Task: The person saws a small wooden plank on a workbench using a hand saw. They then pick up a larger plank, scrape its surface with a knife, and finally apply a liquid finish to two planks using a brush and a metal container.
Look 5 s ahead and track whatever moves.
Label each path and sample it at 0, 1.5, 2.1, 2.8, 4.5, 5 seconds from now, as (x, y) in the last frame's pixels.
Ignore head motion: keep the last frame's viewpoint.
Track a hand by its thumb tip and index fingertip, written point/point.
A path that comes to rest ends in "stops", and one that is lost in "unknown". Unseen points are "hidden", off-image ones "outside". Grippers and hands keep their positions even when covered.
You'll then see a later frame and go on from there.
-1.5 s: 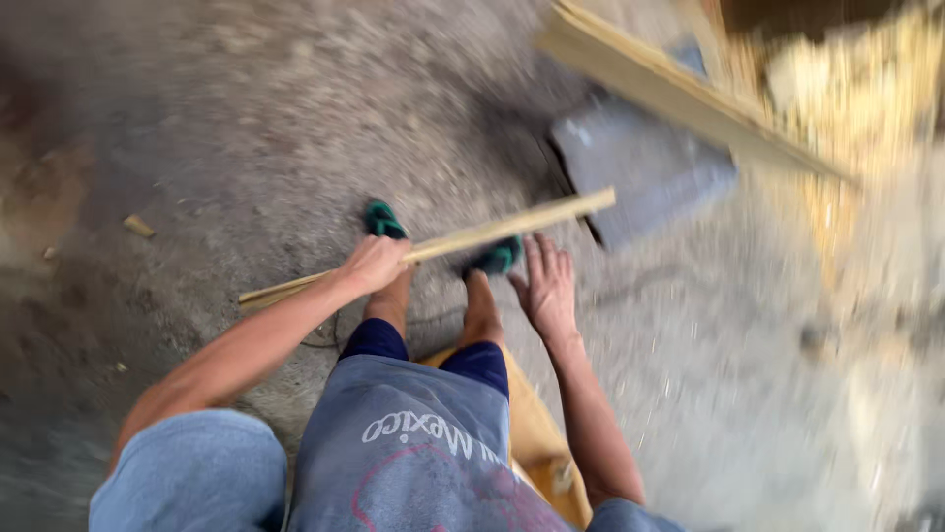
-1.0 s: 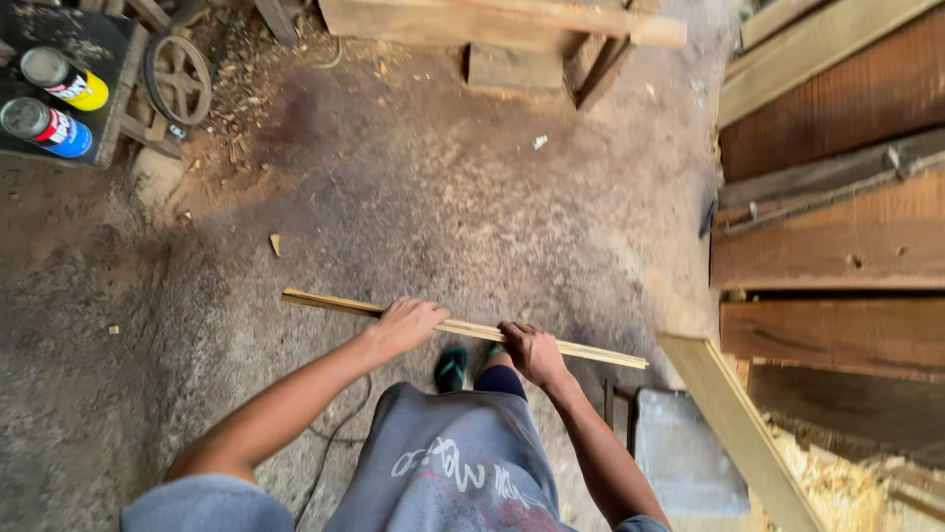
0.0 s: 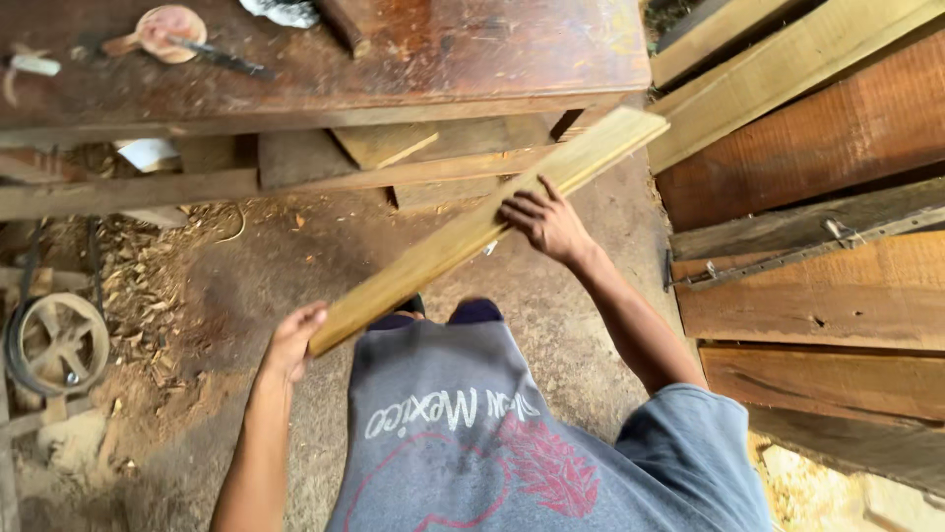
narrow wooden plank: (487, 225) outside (540, 39) (542, 56) (580, 57) (545, 54)
knife: (222, 58) (261, 29) (579, 44) (571, 45) hidden (642, 15)
left hand: (321, 313)/(326, 304) (278, 54)/(281, 66) (459, 82)/(468, 46) (454, 85)/(467, 53) stops
right hand: (519, 222)/(503, 207) (373, 74)/(373, 49) (556, 72)/(560, 74) (573, 70)/(567, 66) (713, 45)/(712, 58) (639, 45)/(639, 41)

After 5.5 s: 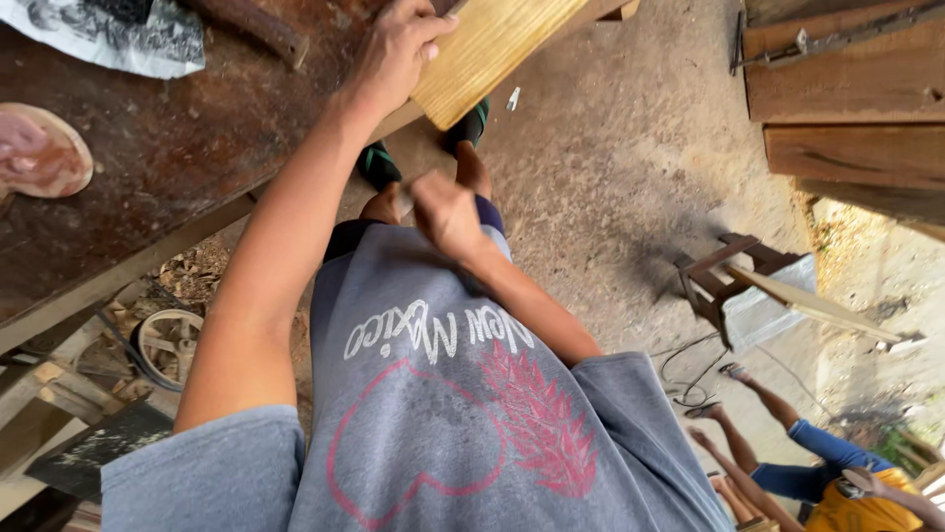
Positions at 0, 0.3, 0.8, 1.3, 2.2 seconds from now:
narrow wooden plank: (502, 37) (528, 10) (559, 83) outside outside
knife: (409, 199) (569, 211) (713, 236) (766, 251) outside
left hand: (438, 51)/(456, 19) (417, 89)/(453, 58) (457, 115)/(496, 87) outside outside
right hand: (434, 202)/(421, 188) (545, 206)/(545, 198) (696, 220)/(694, 217) (755, 233)/(750, 231) outside

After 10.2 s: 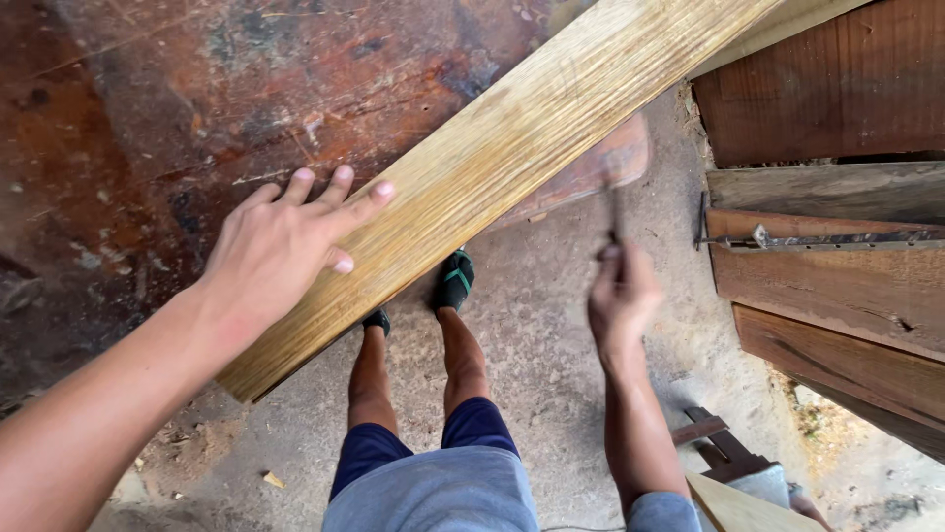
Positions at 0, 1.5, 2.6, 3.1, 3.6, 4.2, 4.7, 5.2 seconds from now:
narrow wooden plank: (502, 148) (467, 304) outside hidden hidden hidden hidden hidden
wide grooved wooden plank: (746, 508) (746, 508) (746, 508) (746, 508) outside outside stops
knife: (614, 222) (597, 507) outside outside hidden hidden outside outside
left hand: (345, 243)/(383, 187) (403, 188)/(385, 129) outside outside/(699, 506) (702, 521)/(721, 516) (699, 518)/(708, 509) (695, 509)/(704, 503) (695, 511)/(705, 505)
right hand: (581, 269)/(575, 256) outside/(596, 520) outside outside outside outside outside outside

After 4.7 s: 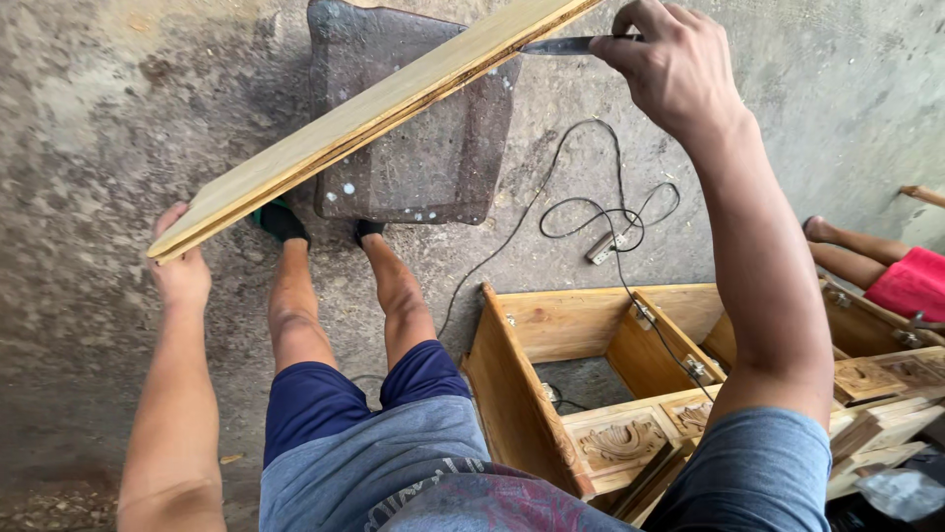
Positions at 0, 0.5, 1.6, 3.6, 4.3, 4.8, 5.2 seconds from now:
wide grooved wooden plank: (391, 106) (391, 112) (372, 119) (377, 120) (326, 136) (300, 144) (317, 134)
knife: (576, 46) outside hidden hidden (210, 246) (177, 256) (384, 126)
right hand: (611, 47)/(605, 55) outside unknown

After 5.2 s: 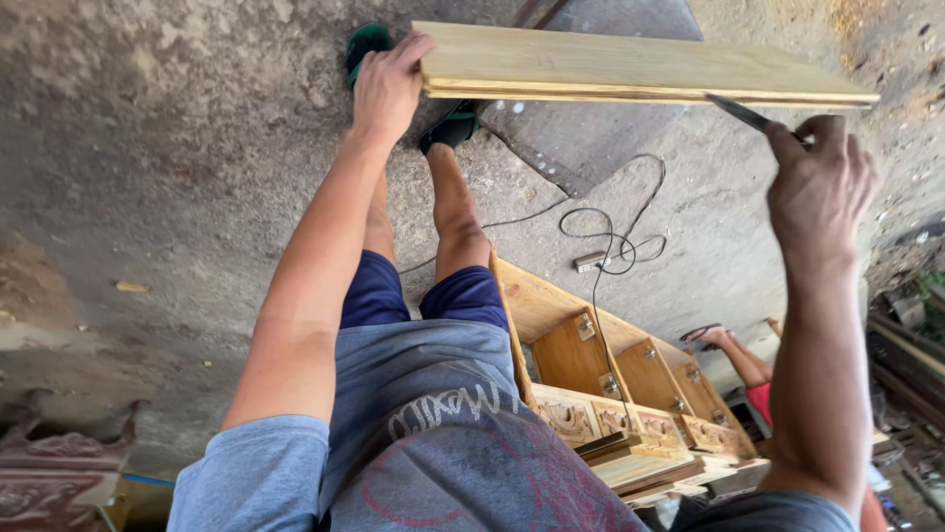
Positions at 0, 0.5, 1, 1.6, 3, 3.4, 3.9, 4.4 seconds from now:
wide grooved wooden plank: (642, 71) (662, 83) (718, 97) (674, 133) (674, 133) (675, 103) (590, 101) (167, 292)
knife: (753, 118) (675, 126) (881, 163) (618, 265) (570, 325) (610, 308) (610, 343) (519, 257)
left hand: (424, 65)/(429, 42) (416, 68)/(433, 43) (407, 75)/(425, 47) (415, 509)/(459, 494) outside (618, 141)/(629, 90) (571, 109)/(573, 94) (176, 301)/(169, 282)
right hand: (791, 141)/(766, 130) (709, 148)/(691, 136) (867, 211)/(874, 192) (618, 278)/(620, 265) (560, 338)/(571, 327) (604, 314)/(602, 312) (606, 347)/(596, 347) (501, 271)/(505, 268)

